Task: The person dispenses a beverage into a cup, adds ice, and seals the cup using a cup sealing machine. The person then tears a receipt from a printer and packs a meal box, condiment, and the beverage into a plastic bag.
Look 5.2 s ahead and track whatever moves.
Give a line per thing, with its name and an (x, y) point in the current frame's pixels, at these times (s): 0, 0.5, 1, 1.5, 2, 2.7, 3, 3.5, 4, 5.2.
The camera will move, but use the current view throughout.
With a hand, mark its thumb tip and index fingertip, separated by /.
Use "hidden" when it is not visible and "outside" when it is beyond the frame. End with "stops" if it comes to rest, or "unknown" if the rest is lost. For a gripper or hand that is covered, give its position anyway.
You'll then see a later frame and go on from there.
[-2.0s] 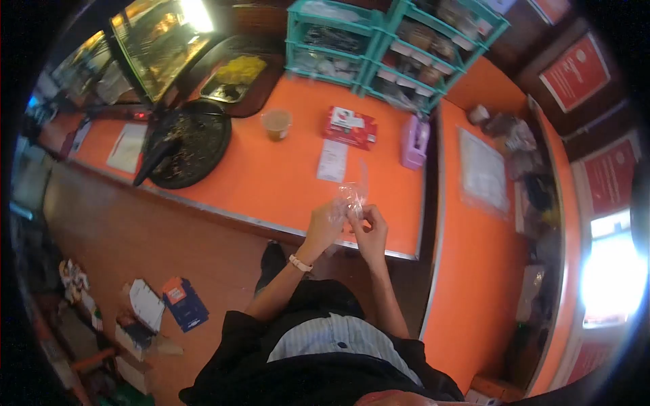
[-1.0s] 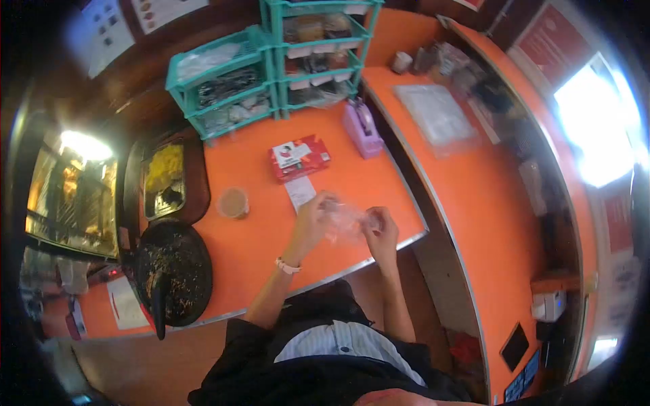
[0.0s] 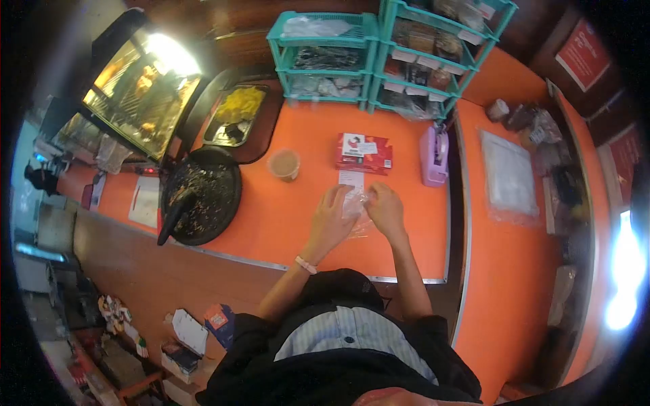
small clear plastic bag: (356, 209) (315, 214) (288, 212) (282, 203) (284, 202) (283, 198) (262, 186) (269, 189) (278, 195) (314, 200)
sealed cup of brown drink: (284, 164) (284, 164) (284, 164) (278, 174) (295, 207) stops
left hand: (347, 204)/(347, 192) (295, 208)/(307, 207) (267, 204)/(274, 202) (264, 195)/(259, 191) (263, 196)/(263, 197) (263, 186)/(259, 191) (260, 172)/(261, 172) (277, 188)/(276, 176) (265, 172)/(275, 175) (317, 203)/(313, 196)
right hand: (369, 202)/(370, 191) (338, 196)/(335, 188) (306, 190)/(316, 181) (273, 187)/(265, 156) (301, 211)/(313, 190) (306, 198)/(306, 199) (271, 169)/(272, 165) (262, 184)/(269, 167) (275, 189)/(272, 190) (407, 153)/(409, 141)

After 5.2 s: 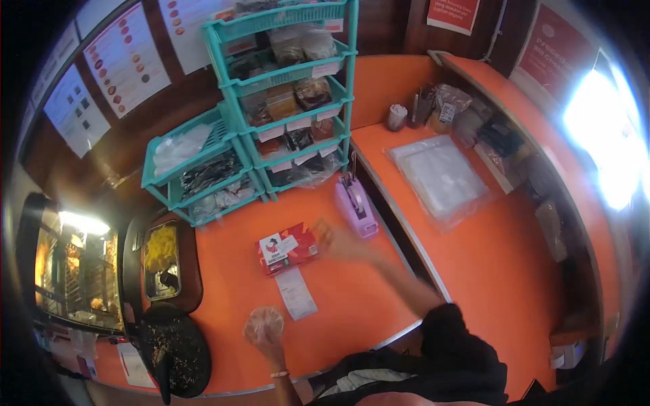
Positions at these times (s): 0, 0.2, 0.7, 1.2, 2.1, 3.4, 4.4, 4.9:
right hand: (318, 243)/(316, 227) (396, 116)/(396, 117) (407, 108)/(407, 109) (413, 113)/(413, 114) (268, 322)/(266, 321) (275, 318)/(272, 318) (276, 317)/(272, 317) (277, 319)/(277, 317)

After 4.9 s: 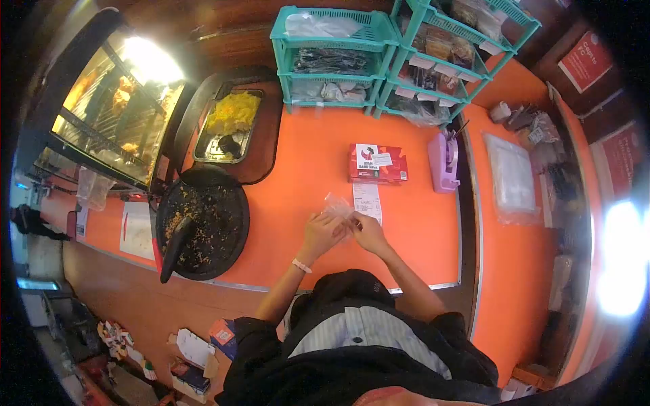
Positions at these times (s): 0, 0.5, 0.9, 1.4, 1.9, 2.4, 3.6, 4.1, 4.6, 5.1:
small clear plastic bag: (338, 213) (347, 212) (323, 209) stops
large clear plastic bag: hidden hidden hidden hidden hidden hidden (521, 200) (532, 216) (511, 295) (503, 305)
left hand: (344, 228)/(340, 223) (379, 232)/(379, 219) (350, 222)/(351, 210) (465, 222)/(474, 207) (522, 223)/(527, 202) (523, 222)/(530, 205) (524, 225)/(525, 205) (518, 224)/(521, 208) (524, 252)/(532, 235) (516, 273)/(517, 272)
right hand: (352, 223)/(352, 221) (466, 179)/(475, 177) (521, 208)/(522, 208) (527, 198)/(528, 199) (533, 204)/(533, 202) (527, 199)/(529, 194) (525, 199)/(526, 196) (540, 232)/(539, 229) (498, 327)/(499, 327) (482, 333)/(484, 329)

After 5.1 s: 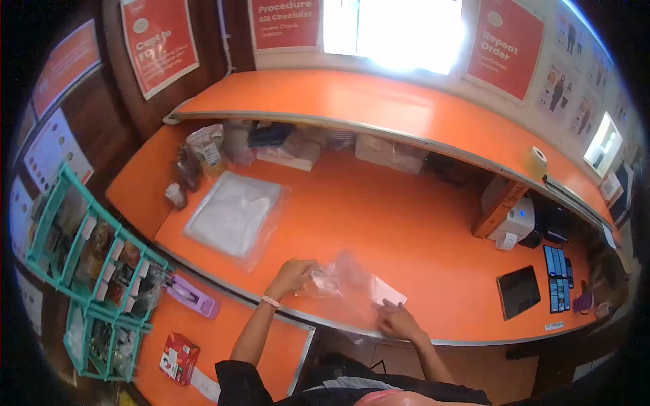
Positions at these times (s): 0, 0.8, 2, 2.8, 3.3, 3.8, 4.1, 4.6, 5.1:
large clear plastic bag: (351, 292) (333, 387) outside hidden outside outside outside outside outside
left hand: (311, 269)/(314, 265) (319, 397)/(317, 393) unknown
right hand: (379, 324)/(377, 317) (344, 395)/(341, 391) outside unknown

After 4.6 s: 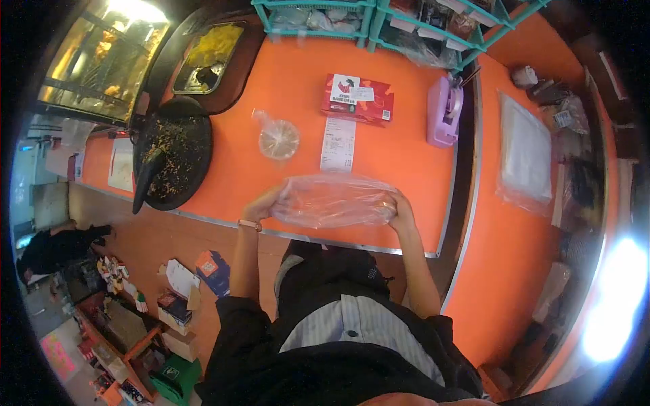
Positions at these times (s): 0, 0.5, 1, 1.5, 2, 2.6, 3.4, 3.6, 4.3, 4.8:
red meal box: (357, 99) (357, 99) (360, 96) (325, 196) (326, 192) (338, 181) stops
large clear plastic bag: (333, 201) (339, 207) (341, 196) (351, 191) (347, 174) (346, 178) (340, 182) (342, 183) (322, 173) (337, 180)
left hand: (284, 180)/(297, 185) (314, 200)/(306, 178) (289, 188)/(274, 174) (293, 178)/(288, 173) (286, 176)/(291, 174) (286, 200)/(291, 195) (263, 192)/(273, 142) (266, 177)/(291, 139) (268, 127)/(280, 109) (271, 108)/(279, 90)
right hand: (387, 196)/(386, 188) (361, 193)/(363, 167) (363, 111)/(349, 69) (335, 224)/(310, 187) (338, 224)/(316, 189) (340, 217)/(339, 185) (410, 195)/(407, 177) (396, 55)/(393, 42) outside outside

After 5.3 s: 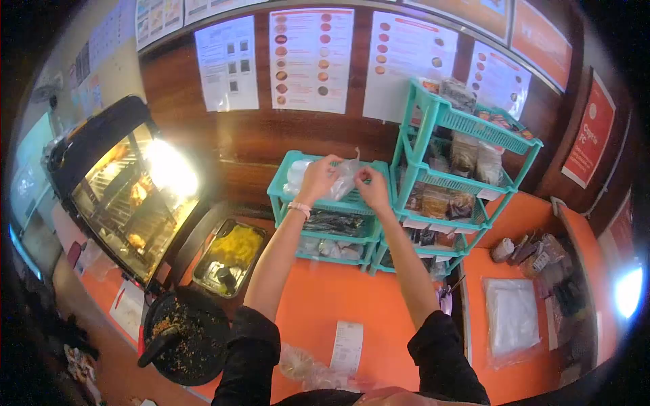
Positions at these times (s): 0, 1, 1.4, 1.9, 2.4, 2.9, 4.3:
large clear plastic bag: (333, 381) (333, 381) (333, 381) (333, 381) (333, 381) (351, 380) (360, 370)
thin disposable plastic glove: (345, 177) (432, 271) (396, 281) (406, 268) hidden hidden hidden
left hand: (342, 175)/(337, 158) (433, 269)/(433, 261) (405, 269)/(387, 276) (410, 264)/(404, 260) outside/(409, 378) (315, 401)/(315, 386) (351, 405)/(352, 389)
right hand: (356, 175)/(358, 174) (437, 272)/(436, 251) (537, 245)/(543, 244) (563, 236)/(562, 236) (455, 358)/(464, 357) (335, 390)/(325, 379) (354, 405)/(360, 389)

